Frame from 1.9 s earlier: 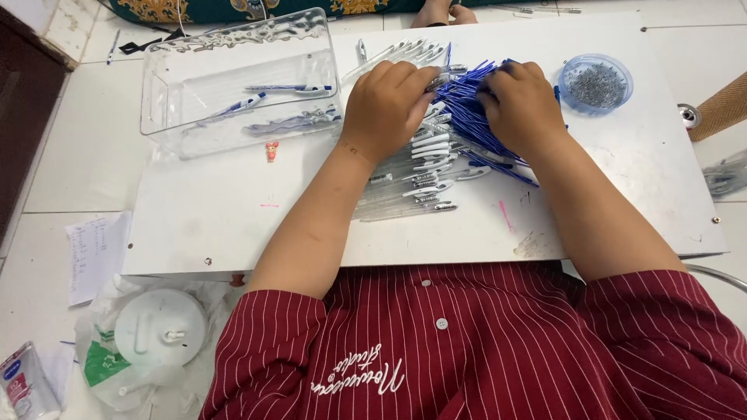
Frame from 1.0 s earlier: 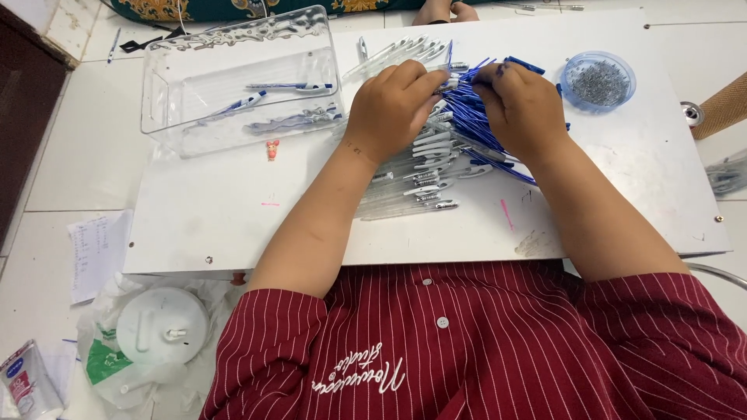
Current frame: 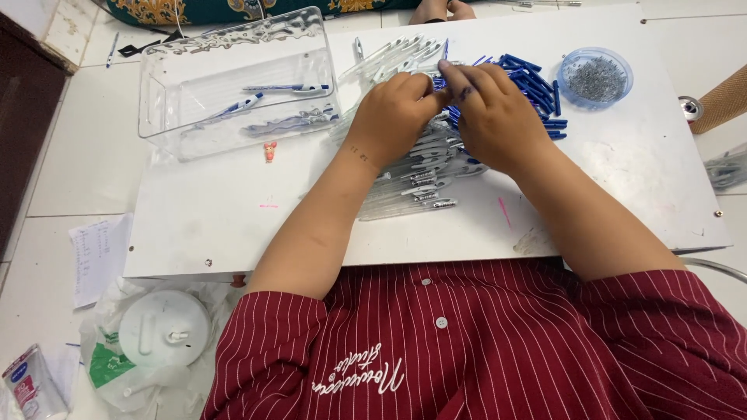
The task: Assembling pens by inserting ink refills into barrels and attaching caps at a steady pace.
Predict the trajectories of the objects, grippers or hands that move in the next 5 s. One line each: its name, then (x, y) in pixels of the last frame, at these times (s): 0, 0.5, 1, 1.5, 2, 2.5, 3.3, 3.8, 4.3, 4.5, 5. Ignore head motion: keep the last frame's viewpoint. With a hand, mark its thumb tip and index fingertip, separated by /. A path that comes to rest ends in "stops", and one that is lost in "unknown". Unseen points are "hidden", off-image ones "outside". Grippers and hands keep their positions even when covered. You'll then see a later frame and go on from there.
clear pen barrel with white clip: (441, 91) (421, 50) (421, 57) (440, 70) (448, 85) (451, 87) (457, 101) (449, 89) (455, 81) (457, 86) (353, 22)
blue pen cap: hidden hidden hidden (485, 63) (468, 85) (471, 87) hidden hidden hidden hidden hidden
left hand: (441, 97)/(435, 99) (409, 66)/(411, 48) (414, 74)/(415, 54) (425, 85)/(434, 65) (437, 92)/(446, 78) (438, 96)/(449, 78) (450, 105)/(458, 97) (441, 97)/(450, 73) (435, 95)/(434, 85) (433, 98)/(438, 90) (322, 49)/(341, 14)
right hand: (468, 103)/(443, 67) (511, 54)/(526, 15) (538, 75)/(552, 70) (493, 69)/(494, 63) (472, 83)/(474, 79) (471, 94)/(478, 68) (478, 86)/(492, 112) (475, 87)/(470, 84) (500, 71)/(492, 79) (501, 70)/(492, 93) (549, 33)/(544, 22)

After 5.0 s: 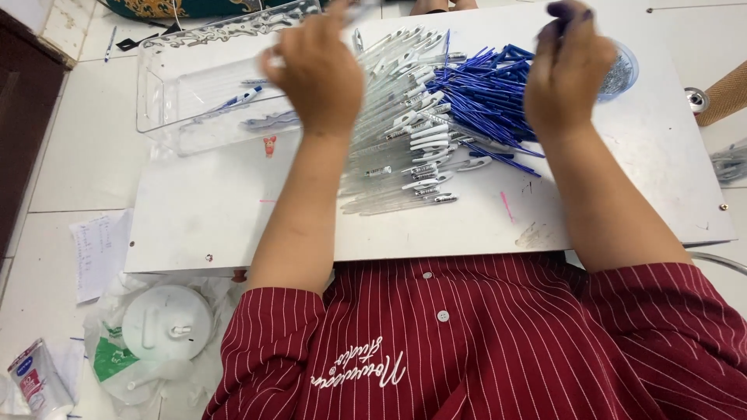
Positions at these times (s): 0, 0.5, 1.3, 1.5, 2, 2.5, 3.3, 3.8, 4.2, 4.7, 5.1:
clear pen barrel with white clip: hidden hidden hidden hidden (406, 75) (437, 73) (453, 86) (435, 66) (437, 69) (426, 59) (439, 71)
left hand: (322, 39)/(341, 4) (320, 58)/(327, 39) (399, 94)/(400, 92) (402, 92)/(397, 94) (401, 84)/(402, 81) (426, 83)/(442, 61) (435, 94)/(452, 79) (422, 80)/(431, 59) (422, 85)/(434, 62) (406, 77)/(423, 55) (420, 85)/(437, 62)
right hand: (554, 21)/(549, 10) (554, 35)/(545, 46) (575, 56)/(589, 51) (573, 59)/(580, 52) (585, 41)/(583, 41) (501, 63)/(498, 55) (469, 92)/(467, 74) (476, 108)/(476, 103) (475, 116)/(483, 97) (535, 46)/(518, 42) (521, 50)/(506, 48)

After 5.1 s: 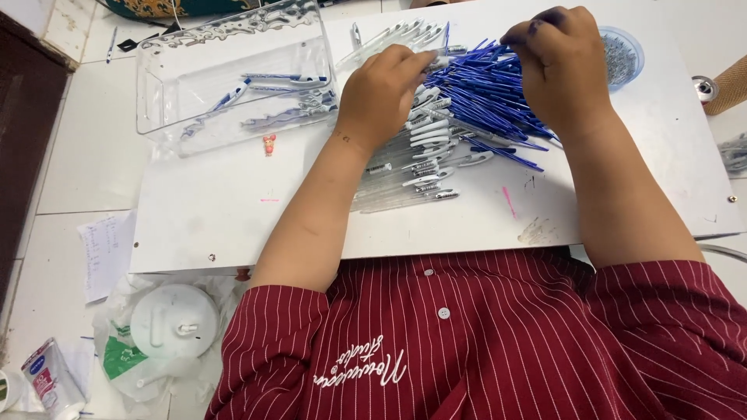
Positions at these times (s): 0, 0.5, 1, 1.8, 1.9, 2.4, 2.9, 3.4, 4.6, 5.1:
clear pen barrel with white clip: (437, 62) (421, 43) (425, 56) (449, 77) (449, 78) (443, 72) (447, 74) (452, 73) hidden hidden
left hand: (417, 77)/(435, 53) (411, 62)/(417, 38) (418, 69)/(424, 49) (437, 86)/(451, 68) (438, 87)/(450, 68) (439, 84)/(446, 53) (447, 88)/(442, 37) (446, 87)/(450, 58) (400, 85)/(390, 86) (396, 90)/(390, 91)
right hand: (521, 38)/(505, 37) (516, 51)/(519, 41) (499, 94)/(500, 79) (480, 77)/(475, 69) (481, 79)/(476, 71) (489, 60)/(490, 59) (483, 63)/(479, 69) (482, 66)/(477, 70) (592, 21)/(596, 26) (592, 58)/(597, 46)

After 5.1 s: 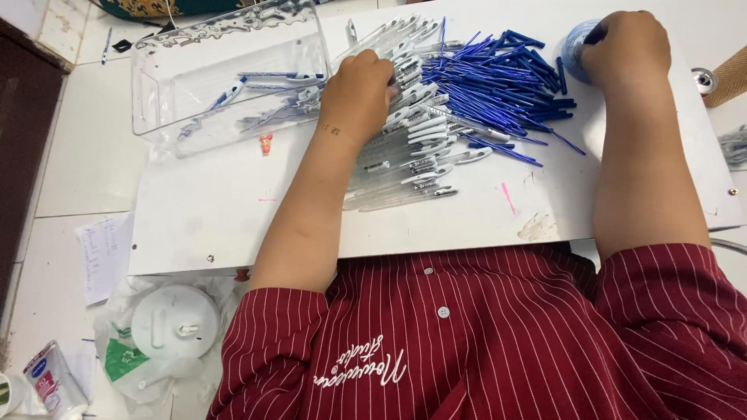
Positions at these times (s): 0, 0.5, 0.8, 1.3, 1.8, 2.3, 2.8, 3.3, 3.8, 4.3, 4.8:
clear pen barrel with white clip: hidden (403, 62) (409, 53) (441, 64) (445, 76) (429, 54) (426, 53) (436, 71) (402, 31) (418, 43) (437, 60)
blue ink refill: hidden hidden hidden hidden hidden hidden (474, 47) (470, 64) hidden hidden hidden
left hand: (392, 87)/(386, 88) (397, 70)/(394, 69) (397, 65)/(399, 61) (414, 73)/(427, 65) (416, 83)/(435, 74) (408, 70)/(414, 62) (402, 67)/(409, 60) (411, 82)/(422, 72) (393, 50)/(391, 41) (404, 60)/(404, 50) (418, 71)/(422, 63)
right hand: (589, 52)/(595, 40) (592, 48)/(591, 46) (607, 26)/(604, 28) (479, 63)/(475, 50) (471, 73)/(470, 58) (473, 101)/(481, 94) (496, 52)/(488, 48) (484, 62)/(477, 56) (498, 47)/(497, 32) (477, 71)/(473, 64) (475, 62)/(474, 50)

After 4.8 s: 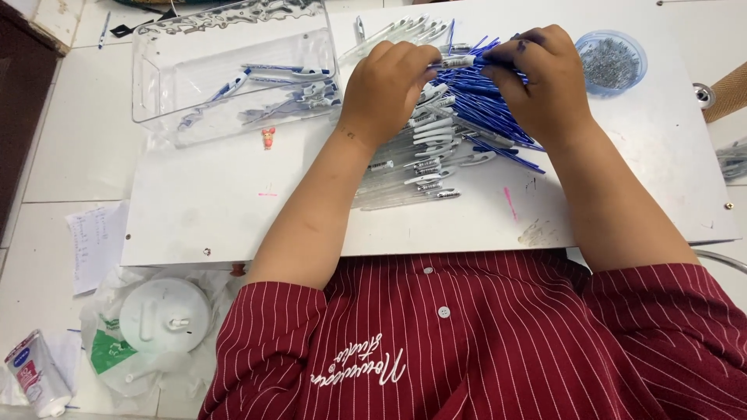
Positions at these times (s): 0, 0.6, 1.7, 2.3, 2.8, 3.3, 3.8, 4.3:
clear pen barrel with white clip: (451, 62) (461, 79) (433, 26) hidden hidden hidden hidden hidden
blue pen cap: (482, 60) (484, 79) hidden hidden hidden hidden hidden hidden
left hand: (430, 71)/(435, 63) (446, 82)/(448, 72) (390, 48)/(423, 19) (307, 18)/(295, 87) (314, 24)/(301, 93) (408, 91)/(403, 85) (361, 92)/(389, 87) (371, 85)/(389, 87)
right hand: (487, 66)/(487, 53) (491, 72)/(484, 71) (533, 32)/(522, 21) (551, 25)/(560, 47) (540, 30)/(557, 68) (567, 25)/(573, 30) (585, 58)/(592, 54) (601, 54)/(597, 46)

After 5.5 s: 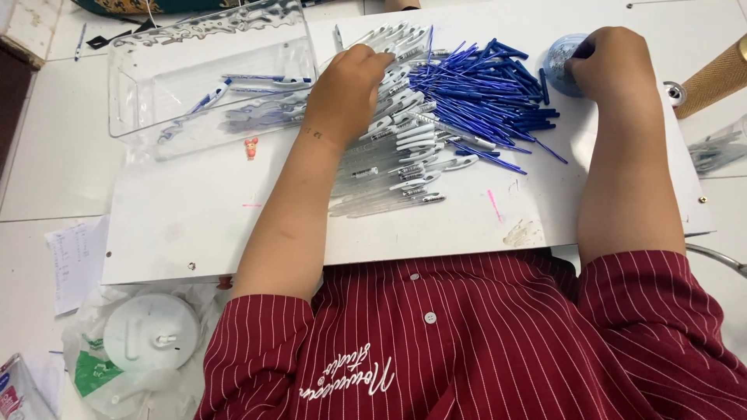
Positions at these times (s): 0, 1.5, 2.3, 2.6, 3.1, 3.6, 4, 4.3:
clear pen barrel with white clip: hidden (398, 55) (399, 53) (404, 49) (439, 76) (411, 58) (430, 95) (422, 92)
left hand: (365, 83)/(390, 60) (365, 82)/(388, 57) (368, 84)/(392, 57) (375, 73)/(393, 51) (399, 91)/(424, 74) (424, 82)/(412, 49) (428, 88)/(430, 77) (426, 93)/(430, 88)
right hand: (571, 63)/(577, 60) (561, 52)/(582, 64) (579, 30)/(593, 44) (574, 17)/(578, 21) (478, 64)/(472, 59) (473, 61)/(470, 53) (453, 81)/(445, 74) (446, 82)/(453, 73)

